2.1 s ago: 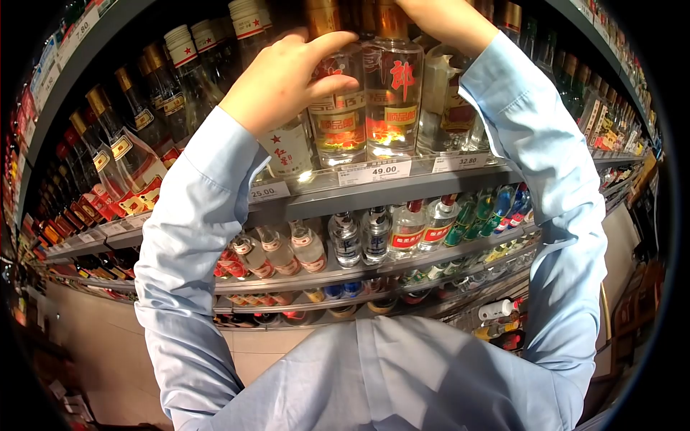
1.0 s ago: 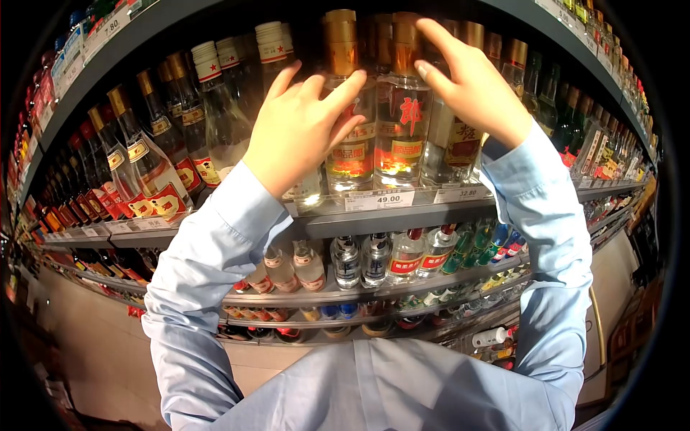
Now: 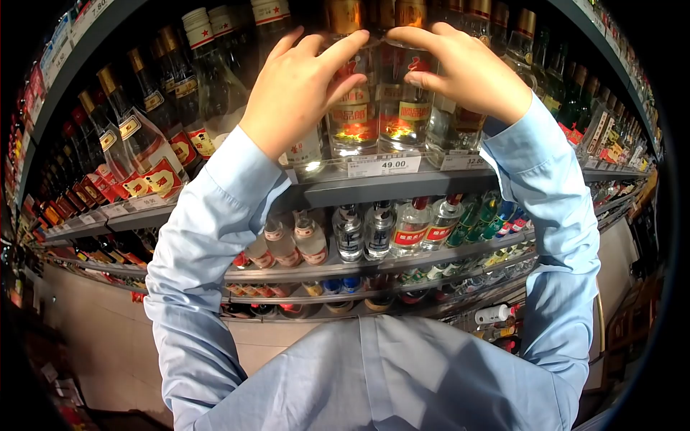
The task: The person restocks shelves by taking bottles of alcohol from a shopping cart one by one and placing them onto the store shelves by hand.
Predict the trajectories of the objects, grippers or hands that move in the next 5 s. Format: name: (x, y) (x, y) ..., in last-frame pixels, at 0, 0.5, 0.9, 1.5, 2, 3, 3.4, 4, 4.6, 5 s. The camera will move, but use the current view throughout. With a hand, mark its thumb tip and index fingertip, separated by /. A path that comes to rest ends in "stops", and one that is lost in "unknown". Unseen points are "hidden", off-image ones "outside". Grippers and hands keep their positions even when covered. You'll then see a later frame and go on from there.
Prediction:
wire shopping cart with yellow handle: (502, 329) (502, 329) (502, 329) (502, 329) (502, 329) (502, 329) (502, 329) (500, 337) (499, 339) (491, 347)
left hand: (354, 75)/(364, 35) (357, 75)/(366, 34) (370, 132)/(372, 79) (360, 296)/(360, 287) (377, 325)/(380, 311) (311, 407)/(316, 395) (336, 421)/(343, 410) (414, 415)/(418, 408) (417, 415)/(415, 410) (406, 418)/(404, 410)
right hand: (416, 72)/(398, 34) (419, 74)/(404, 38) (423, 110)/(417, 61) (419, 288)/(413, 290) (387, 318)/(389, 317) (343, 416)/(351, 423) (386, 417)/(393, 409) (451, 412)/(453, 410) (466, 403)/(467, 401) (453, 413)/(454, 411)

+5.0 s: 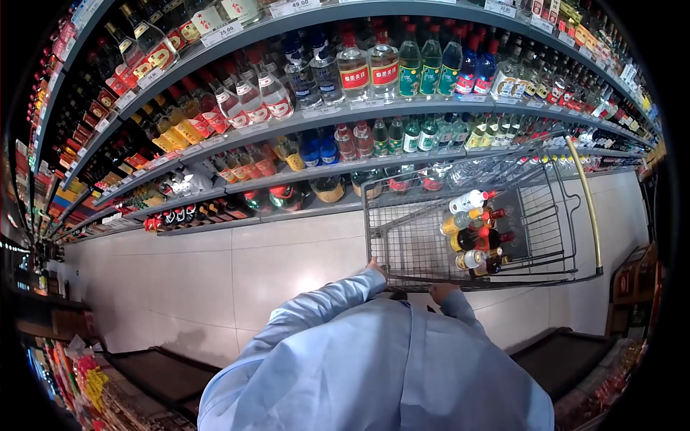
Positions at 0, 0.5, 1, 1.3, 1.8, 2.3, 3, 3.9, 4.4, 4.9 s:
wire shopping cart with yellow handle: (474, 224) (452, 232) (436, 245) (431, 245) (420, 237) (418, 226) (435, 224) stops
rice wine bottle with yellow label and yellow cap: (457, 222) (457, 222) (457, 222) (457, 222) (404, 238) (402, 240) (379, 244) (339, 232) (330, 238) (287, 225)
left hand: (380, 288)/(379, 281) (347, 291)/(345, 287) (349, 272)/(348, 266) (368, 279)/(371, 270) (364, 278)/(366, 267) (357, 278)/(359, 267) (337, 247)/(337, 241) (248, 250)/(300, 264) (254, 249)/(283, 266) (212, 230)/(228, 245)
right hand: (431, 288)/(434, 289) (420, 289)/(421, 284) (427, 290)/(428, 286) (422, 268)/(424, 257) (405, 228)/(410, 227) (396, 232)/(398, 228) (369, 217)/(374, 221) (287, 148)/(291, 142) (302, 168)/(300, 171) (218, 158)/(217, 161)

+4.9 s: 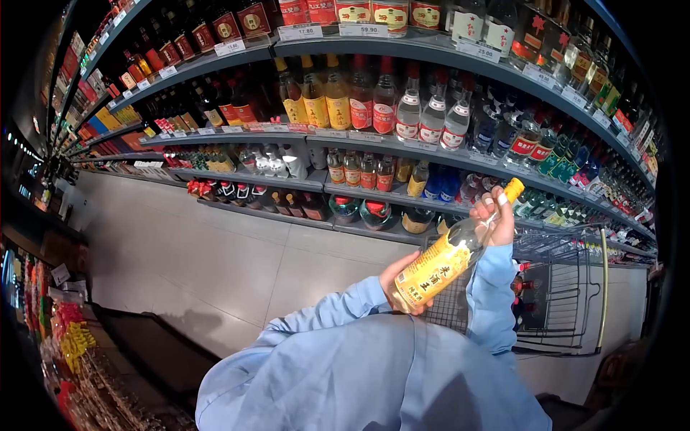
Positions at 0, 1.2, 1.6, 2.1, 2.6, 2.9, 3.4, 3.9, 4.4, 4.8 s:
rice wine bottle with yellow label and yellow cap: (447, 259) (283, 137) (287, 115) (297, 121) (299, 134) (299, 139) (301, 137) (306, 140) (285, 118) (253, 97)
left hand: (415, 251)/(442, 275) (267, 152)/(290, 156) (276, 134)/(293, 135) (289, 136)/(303, 140) (282, 145)/(294, 152) (282, 146)/(295, 154) (283, 146)/(297, 152) (287, 148)/(299, 153) (279, 134)/(293, 139) (254, 122)/(266, 122)
right hand: (502, 192)/(497, 194) (298, 83)/(298, 89) (298, 75)/(300, 78) (320, 80)/(323, 81) (337, 100)/(335, 106) (340, 105)/(340, 111) (340, 103)/(338, 108) (347, 107)/(343, 112) (294, 80)/(298, 80) (238, 76)/(241, 77)

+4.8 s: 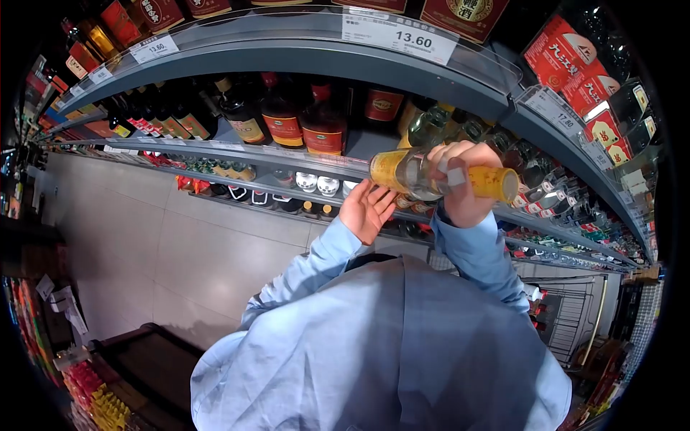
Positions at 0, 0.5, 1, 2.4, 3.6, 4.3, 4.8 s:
rice wine bottle with yellow label and yellow cap: (420, 175) (378, 139) (375, 132) (387, 132) (394, 134) stops
left hand: (364, 179)/(381, 177) (367, 169)/(372, 150) (364, 168)/(370, 154) (383, 149)/(370, 120) (396, 137)/(385, 108) (409, 126)/(400, 97) (417, 106)/(418, 96)
right hand: (453, 164)/(457, 167) (381, 130)/(388, 136) (373, 100)/(376, 95) (460, 213)/(453, 202) (450, 231)/(443, 226) (445, 223)/(436, 216) (408, 167)/(402, 151)

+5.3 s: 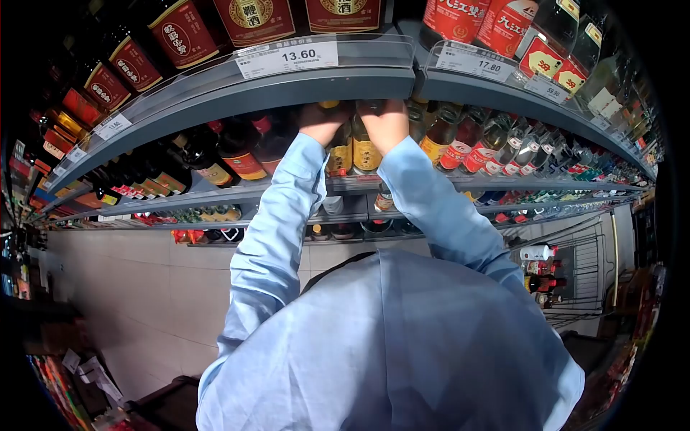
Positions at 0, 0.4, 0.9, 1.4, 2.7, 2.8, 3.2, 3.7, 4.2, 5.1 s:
rice wine bottle with yellow label and yellow cap: (336, 145) (337, 147) (332, 152) (331, 205) (487, 279) (489, 273) (490, 245) (483, 214) (467, 204) (457, 194)
left hand: (347, 109)/(342, 96) (348, 109)/(340, 98) (352, 141)/(347, 138) (350, 211)/(336, 199) (545, 278)/(536, 281) (538, 267)/(531, 271) (524, 247)/(522, 245) (499, 218)/(500, 213) (480, 206)/(475, 200) (474, 182)/(468, 175)
right hand: (360, 102)/(376, 79) (357, 102)/(376, 84) (358, 114)/(382, 88) (373, 187)/(361, 177) (488, 265)/(474, 267) (494, 266)/(481, 265) (496, 248)/(483, 247) (483, 212)/(479, 205) (470, 202)/(467, 201) (472, 241)/(466, 233)

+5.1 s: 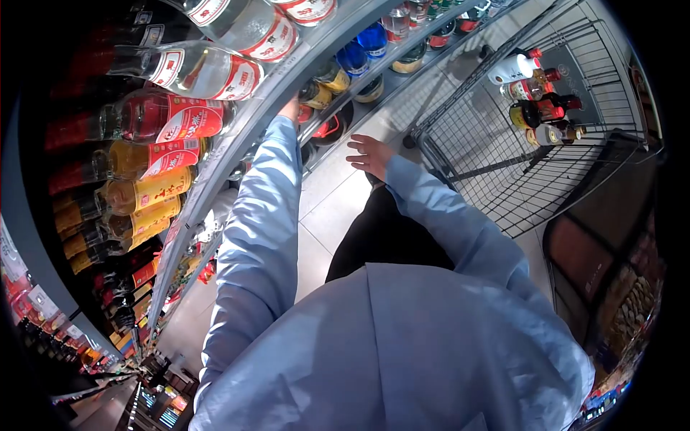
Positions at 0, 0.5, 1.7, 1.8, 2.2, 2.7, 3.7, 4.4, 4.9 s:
wire shopping cart with yellow handle: (528, 119) (528, 119) (528, 119) (528, 119) (528, 119) (528, 119) (531, 147) (534, 201) (439, 407)
left hand: (295, 79)/(286, 75) (286, 123)/(273, 116) (261, 105)/(255, 98) (262, 105)/(256, 98) (282, 144)/(269, 132) (358, 265)/(361, 259) (340, 329)/(343, 321) (328, 330)/(328, 323) (227, 330)/(201, 323)
right hand: (360, 149)/(353, 136) (376, 180)/(367, 174) (383, 203)/(375, 194) (383, 204)/(374, 194) (386, 211)/(375, 202) (412, 233)/(404, 231) (479, 250)/(486, 231) (455, 243)/(462, 224) (182, 320)/(154, 307)

